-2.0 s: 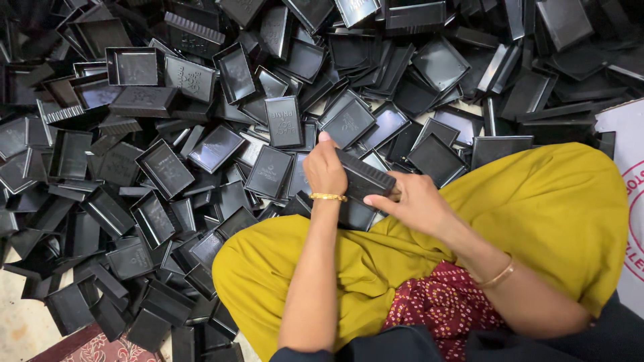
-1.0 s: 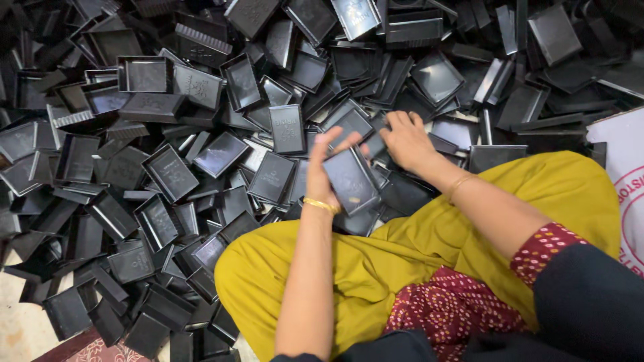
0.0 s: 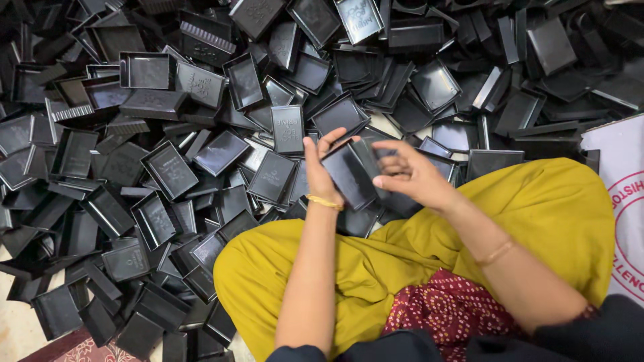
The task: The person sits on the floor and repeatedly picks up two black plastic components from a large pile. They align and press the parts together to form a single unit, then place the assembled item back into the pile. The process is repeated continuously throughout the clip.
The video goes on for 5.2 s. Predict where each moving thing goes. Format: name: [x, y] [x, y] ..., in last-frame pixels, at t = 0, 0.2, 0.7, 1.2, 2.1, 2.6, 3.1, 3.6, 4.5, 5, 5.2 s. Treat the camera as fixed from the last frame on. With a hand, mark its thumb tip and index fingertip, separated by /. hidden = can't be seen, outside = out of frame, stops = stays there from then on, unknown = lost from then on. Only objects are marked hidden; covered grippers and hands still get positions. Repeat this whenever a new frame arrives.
black ribbed plastic cover: [367, 164] [364, 163] [356, 176] hidden hidden hidden hidden hidden hidden hidden hidden
black plastic tray: hidden hidden hidden hidden [350, 176] [351, 160] [356, 182] [537, 125] hidden hidden hidden
black ribbed plastic cover: hidden hidden hidden hidden [371, 160] [363, 155] [363, 176] [542, 121] hidden hidden hidden
black plastic tray: hidden hidden hidden hidden [310, 129] [310, 129] [310, 129] [310, 122] [354, 151] [315, 147] [318, 150]
black plastic case half: hidden hidden hidden hidden hidden hidden [404, 133] [404, 133] [406, 132] [369, 213] [369, 213]
left hand: [304, 140]/[341, 133] [309, 141]/[342, 134] [312, 142]/[332, 157] [313, 117]/[280, 94] [336, 142]/[357, 140] [328, 136]/[352, 123] [330, 131]/[352, 141] [351, 107]/[340, 110] [317, 122]/[344, 113] [278, 125]/[302, 113] [283, 128]/[307, 117]
right hand: [378, 184]/[374, 144] [367, 188]/[374, 149] [366, 201]/[374, 181] [631, 126]/[634, 99] [370, 183]/[374, 141] [360, 179]/[376, 141] [364, 185]/[361, 169] [573, 129]/[554, 133] [402, 125]/[412, 121] [384, 171]/[385, 164] [365, 155]/[376, 146]

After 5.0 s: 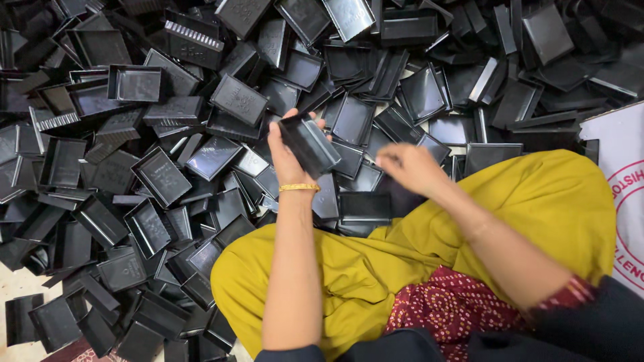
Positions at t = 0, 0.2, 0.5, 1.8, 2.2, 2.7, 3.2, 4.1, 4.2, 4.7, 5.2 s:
black plastic tray: [309, 145] [312, 148] [335, 157] [346, 161] [545, 130] hidden hidden hidden hidden hidden hidden
black ribbed plastic cover: hidden hidden [367, 149] [352, 156] [551, 125] hidden hidden hidden hidden hidden hidden
black ribbed plastic cover: [240, 100] [240, 100] [240, 100] [240, 100] [240, 100] [297, 116] [348, 150] [344, 172] [344, 176] [346, 170] [353, 153]
black plastic tray: hidden hidden hidden hidden hidden hidden [415, 116] [355, 165] [355, 168] [347, 175] [359, 149]
left hand: [270, 125]/[295, 111] [275, 127]/[300, 115] [306, 126]/[330, 130] [318, 111]/[319, 131] [287, 96]/[269, 88] [323, 146]/[322, 129] [337, 145]/[339, 130] [323, 127]/[345, 110] [322, 128]/[346, 116] [299, 132]/[324, 145] [314, 127]/[337, 120]
right hand: [379, 166]/[380, 159] [360, 151]/[370, 141] [379, 145]/[379, 128] [361, 169]/[356, 157] [534, 135]/[515, 122] [399, 160]/[401, 124] [432, 125]/[434, 110] [355, 179]/[360, 146] [353, 182]/[358, 150] [348, 197]/[353, 169] [364, 176]/[366, 142]

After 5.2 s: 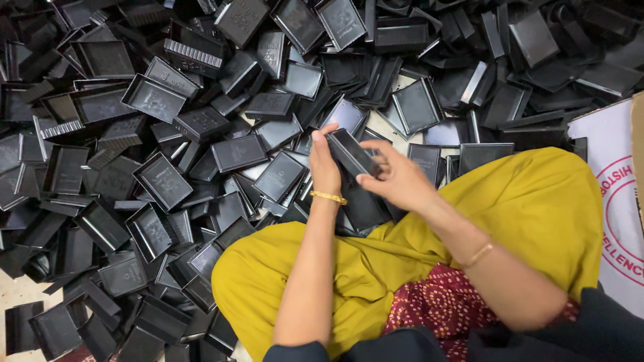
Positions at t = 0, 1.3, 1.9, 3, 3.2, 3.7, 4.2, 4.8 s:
black ribbed plastic cover: hidden hidden [399, 122] [362, 174] [354, 171] hidden hidden hidden
black plastic tray: hidden hidden hidden hidden hidden [358, 167] [340, 163] [343, 164]
black ribbed plastic cover: hidden hidden hidden hidden hidden hidden [391, 158] [362, 153]
left hand: [311, 133]/[334, 126] [352, 161]/[353, 144] [348, 158]/[344, 140] [330, 132]/[346, 141] [318, 131]/[329, 147] [367, 192]/[370, 184] [334, 153]/[327, 131] [316, 134]/[339, 124]
right hand: [360, 180]/[362, 146] [513, 127]/[501, 113] [389, 137]/[400, 119] [361, 172]/[356, 166] [360, 192]/[367, 182] outside/[639, 51] [401, 154]/[398, 144] [363, 170]/[371, 140]

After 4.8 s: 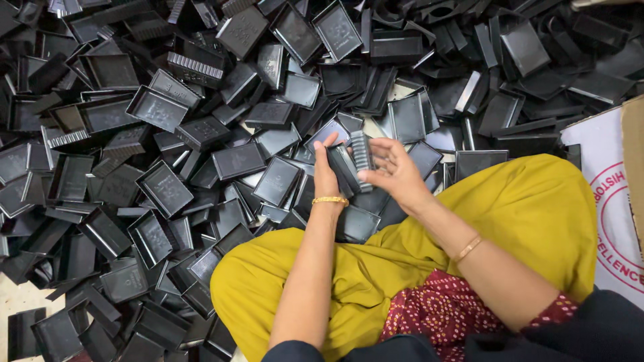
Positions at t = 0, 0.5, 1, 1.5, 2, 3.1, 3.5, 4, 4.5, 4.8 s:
black plastic tray: [342, 171] [351, 174] [430, 106] hidden hidden hidden hidden hidden hidden hidden
black ribbed plastic cover: [361, 161] [358, 170] [433, 101] hidden hidden hidden hidden hidden hidden hidden
black ribbed plastic cover: hidden hidden hidden [297, 123] [361, 186] [363, 164] [346, 169] [349, 176] hidden hidden
black plastic tray: hidden hidden hidden hidden [384, 167] [376, 145] [355, 165] [350, 183] hidden hidden
left hand: [315, 142]/[338, 132] [327, 143]/[349, 143] [327, 130]/[324, 127] [315, 153]/[306, 111] [343, 156]/[329, 137] [345, 156]/[354, 143] [325, 146]/[337, 131] [312, 141]/[324, 157] [230, 129]/[202, 123] [273, 149]/[272, 134]
right hand: [362, 177]/[369, 148] [362, 179]/[354, 160] [446, 149]/[452, 130] [370, 192]/[371, 154] [384, 190]/[383, 145] [385, 162]/[383, 141] [355, 186]/[356, 154] [360, 193]/[365, 183] [615, 131]/[580, 125] [369, 143]/[378, 125]

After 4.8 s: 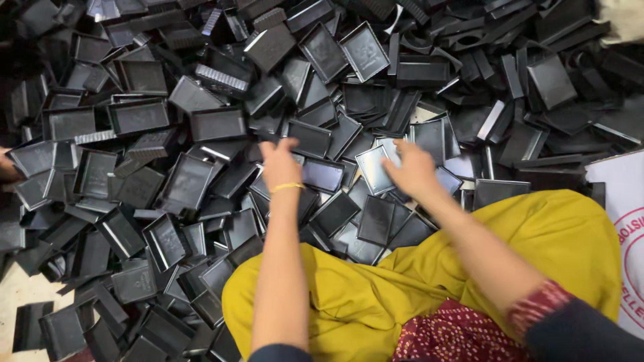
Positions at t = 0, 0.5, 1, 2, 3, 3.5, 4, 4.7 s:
black plastic case half: [287, 161] [364, 189] [360, 184] [359, 193] hidden hidden hidden hidden
black plastic tray: [376, 169] [375, 184] [367, 181] [365, 191] hidden hidden hidden hidden
black plastic tray: hidden hidden hidden hidden hidden [348, 161] [369, 196] [360, 188]
black plastic case half: hidden hidden hidden hidden hidden [426, 144] [395, 163] [366, 183]
left hand: [288, 158]/[288, 144] [353, 164]/[355, 154] [352, 162]/[353, 159] [297, 167]/[345, 159] [271, 144]/[252, 119] [339, 163]/[327, 140] [347, 166]/[362, 164] [325, 165]/[347, 154]
right hand: [385, 160]/[395, 143] [388, 176]/[381, 162] [367, 190]/[368, 173] [372, 229]/[366, 191] outside/[619, 147] [416, 164]/[442, 131] [415, 178]/[418, 157] [367, 213]/[376, 186]

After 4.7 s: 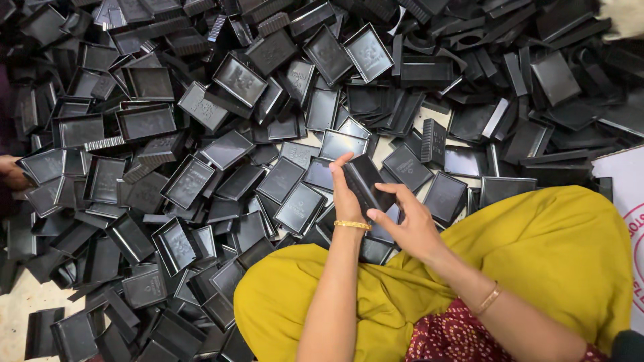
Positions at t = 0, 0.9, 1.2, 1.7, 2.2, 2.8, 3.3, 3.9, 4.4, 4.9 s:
black plastic tray: [364, 189] [497, 141] hidden hidden hidden hidden hidden hidden hidden hidden
black plastic case half: [370, 184] [500, 135] hidden hidden hidden hidden hidden hidden hidden hidden
black plastic tray: [343, 147] [343, 147] [342, 144] [346, 185] [360, 190] [377, 196] outside hidden hidden hidden
black embossed plastic cover: [406, 169] [406, 169] [406, 169] [407, 176] [368, 186] [383, 194] outside hidden hidden hidden
black plastic tray: hidden hidden hidden hidden hidden [344, 154] [347, 156] [336, 175] [362, 165] [365, 171]
black ribbed plastic cover: hidden hidden hidden hidden hidden hidden hidden [388, 123] [378, 169] [374, 168]
left hand: [329, 166]/[350, 155] [363, 158]/[361, 163] [364, 170]/[358, 164] [310, 163]/[334, 155] [328, 159]/[356, 152] [356, 153]/[357, 165] [341, 147]/[327, 134] [318, 175]/[316, 164] [365, 182]/[355, 150] [356, 164]/[362, 146]
right hand: [372, 214]/[380, 187] [533, 163]/[520, 155] [545, 142]/[528, 138] [402, 198]/[408, 170] [368, 208]/[367, 174] [397, 185]/[383, 196] outside [396, 129]/[399, 121] [377, 201]/[389, 179] [380, 194]/[381, 158]

